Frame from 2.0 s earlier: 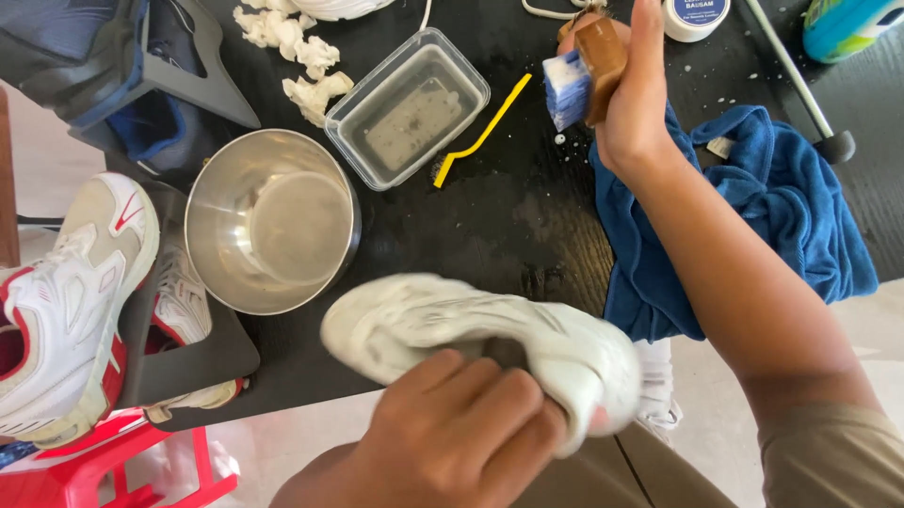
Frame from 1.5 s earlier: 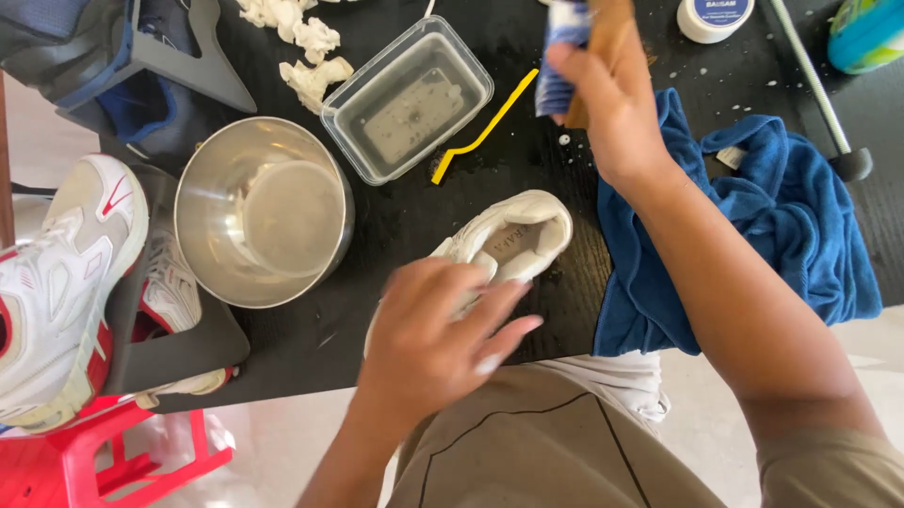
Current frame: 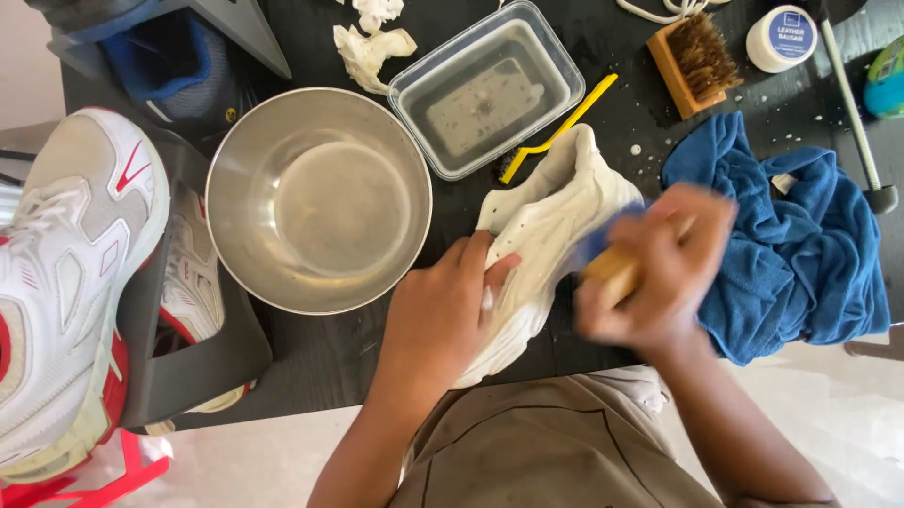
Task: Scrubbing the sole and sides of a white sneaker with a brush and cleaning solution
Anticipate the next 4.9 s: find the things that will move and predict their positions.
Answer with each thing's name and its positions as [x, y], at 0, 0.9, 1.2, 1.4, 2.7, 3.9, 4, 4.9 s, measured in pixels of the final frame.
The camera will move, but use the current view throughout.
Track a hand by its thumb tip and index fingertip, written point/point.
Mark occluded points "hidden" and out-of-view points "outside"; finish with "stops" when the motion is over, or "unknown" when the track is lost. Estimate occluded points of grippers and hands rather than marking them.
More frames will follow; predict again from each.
white unlaced sneaker: [541, 251] [549, 259] [546, 254] [543, 253] [539, 248] [526, 238] [522, 234] [532, 254]
wooden brush with blue bristles: [621, 251] [548, 357] [557, 346] [620, 263] [554, 343] [512, 381] [548, 323] [620, 239]
left hand: [512, 266]/[485, 264] [517, 271]/[490, 266] [516, 269]/[487, 262] [515, 267]/[488, 263] [506, 266]/[481, 266] [494, 254]/[472, 250] [494, 256]/[471, 254] [504, 269]/[479, 272]
right hand: [582, 293]/[612, 250] [551, 367]/[552, 344] [543, 386]/[552, 343] [605, 314]/[600, 267] [531, 316]/[560, 343] [500, 381]/[528, 392] [549, 315]/[570, 337] [635, 225]/[645, 244]

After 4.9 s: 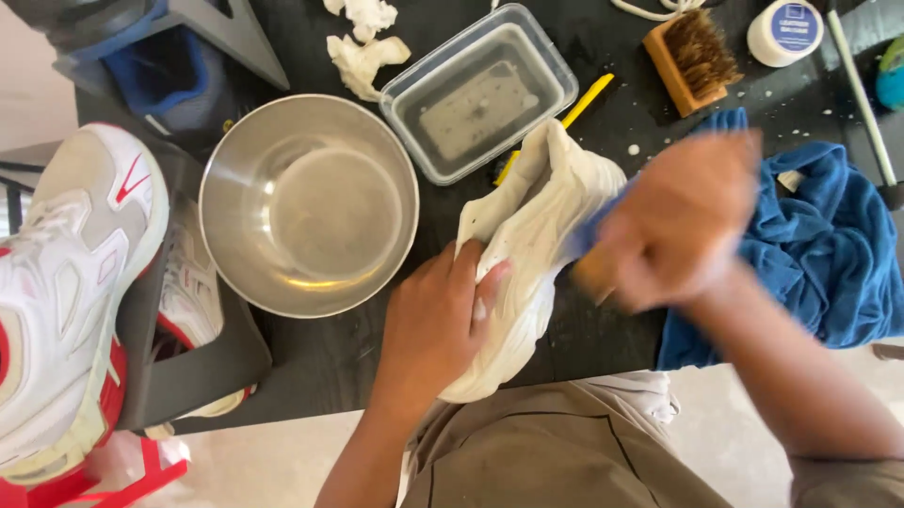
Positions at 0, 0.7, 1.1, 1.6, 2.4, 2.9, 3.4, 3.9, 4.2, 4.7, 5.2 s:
white unlaced sneaker: [525, 257] [526, 261] [520, 262] [568, 279] [591, 287] [559, 260] [553, 272] [539, 274] [538, 274] [529, 265] [526, 264]
wooden brush with blue bristles: [610, 240] [642, 207] [650, 194] [713, 102] [703, 66] [713, 94] [748, 123] [655, 173] [654, 176] [612, 255] [616, 212]
left hand: [497, 272]/[472, 276] [498, 274]/[475, 272] [496, 274]/[476, 252] [532, 295]/[549, 254] [578, 263]/[556, 263] [544, 234]/[527, 226] [556, 240]/[521, 251] [533, 240]/[513, 241] [527, 235]/[509, 241] [514, 229]/[498, 250] [515, 232]/[497, 247]
right hand: [623, 225]/[637, 244] [649, 179]/[657, 204] [649, 161]/[668, 184] [835, 1]/[685, 104] [747, 25]/[635, 81] [799, 43]/[682, 79] [790, 153]/[711, 108] [624, 219]/[623, 167] [613, 211]/[622, 173] [591, 273]/[597, 242] [582, 237]/[591, 222]

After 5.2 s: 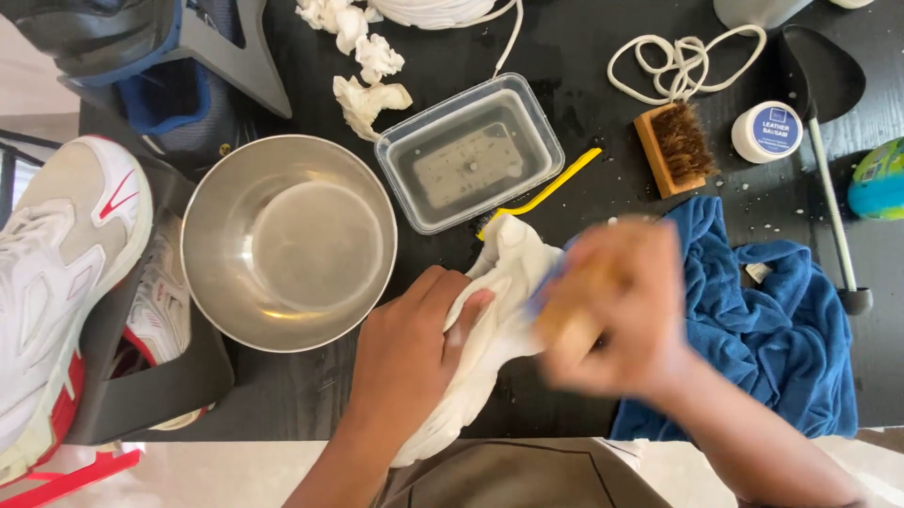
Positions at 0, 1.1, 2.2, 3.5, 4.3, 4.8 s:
white unlaced sneaker: [487, 332] [482, 333] [482, 338] [486, 347] stops
wooden brush with blue bristles: [572, 303] [567, 320] [566, 323] [545, 353] [579, 323] [529, 377]
left hand: [480, 301]/[464, 309] [476, 300]/[459, 314] [479, 304]/[465, 310] [493, 311]/[471, 309] [494, 319]/[474, 314] [482, 310]/[465, 314]
right hand: [538, 321]/[549, 309] [531, 347]/[544, 325] [521, 368]/[559, 321] [541, 362]/[570, 338] [537, 277]/[594, 311] [507, 322]/[552, 335]

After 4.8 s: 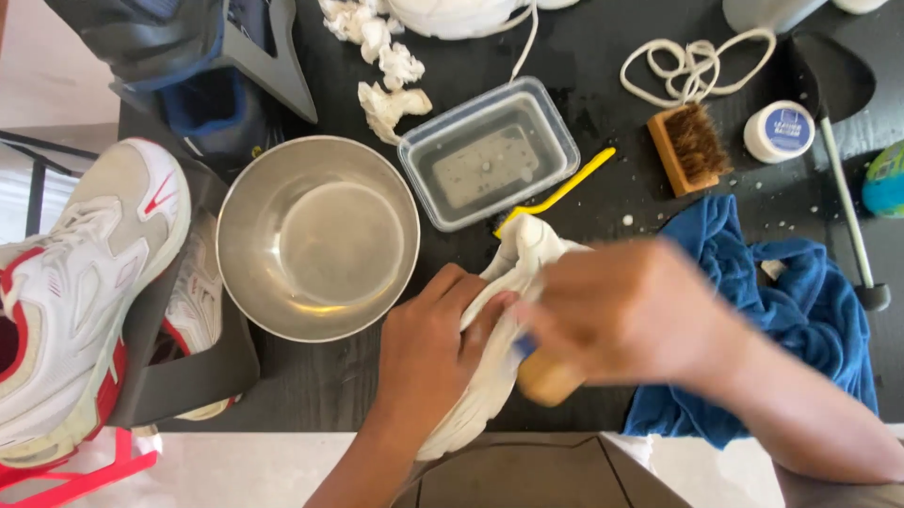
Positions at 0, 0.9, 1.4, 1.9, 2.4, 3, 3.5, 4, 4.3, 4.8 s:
white unlaced sneaker: [501, 336] [501, 331] [507, 337] [506, 331] [507, 325] [509, 317] [513, 319] [539, 310] [534, 238] [531, 271]
wooden brush with blue bristles: [554, 360] [592, 301] [585, 368] [618, 282] [534, 400] [505, 420] [493, 438] [718, 132] [679, 185] [640, 241]
left hand: [505, 300]/[487, 306] [482, 291]/[479, 307] [492, 297]/[485, 311] [490, 301]/[479, 314] [483, 293]/[474, 315] [485, 297]/[471, 316] [487, 302]/[479, 310] [478, 306]/[490, 309] [455, 247]/[475, 190] [424, 241]/[485, 205]
right hand: [532, 307]/[575, 320] [560, 254]/[612, 288] [560, 331]/[601, 333] [566, 241]/[628, 270] [511, 351]/[548, 364] [469, 375]/[521, 385] [461, 406]/[512, 402] [786, 66]/[694, 99] [817, 106]/[614, 147] [595, 312]/[548, 249]

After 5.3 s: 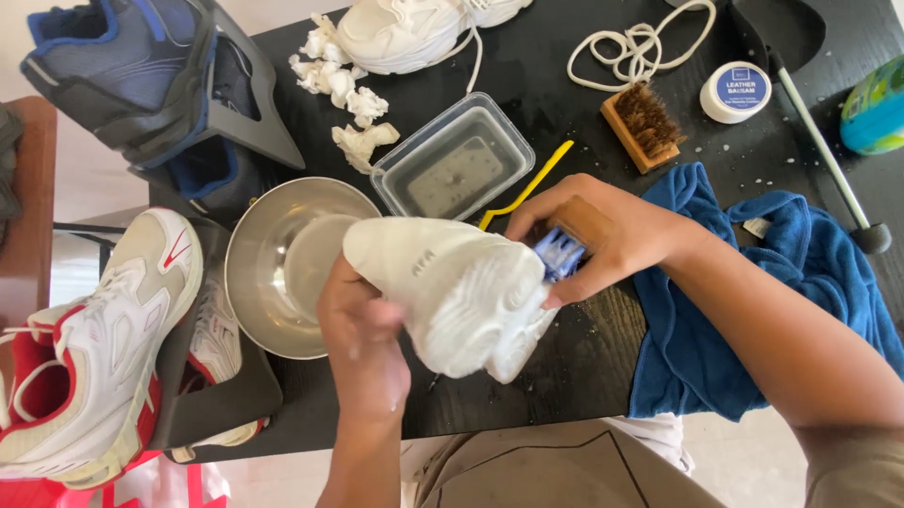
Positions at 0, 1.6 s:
white unlaced sneaker: [459, 294] [559, 338]
wooden brush with blue bristles: [572, 240] [668, 482]
left hand: [383, 314]/[402, 243] [591, 400]/[534, 405]
right hand: [540, 309]/[503, 264] [708, 403]/[702, 407]

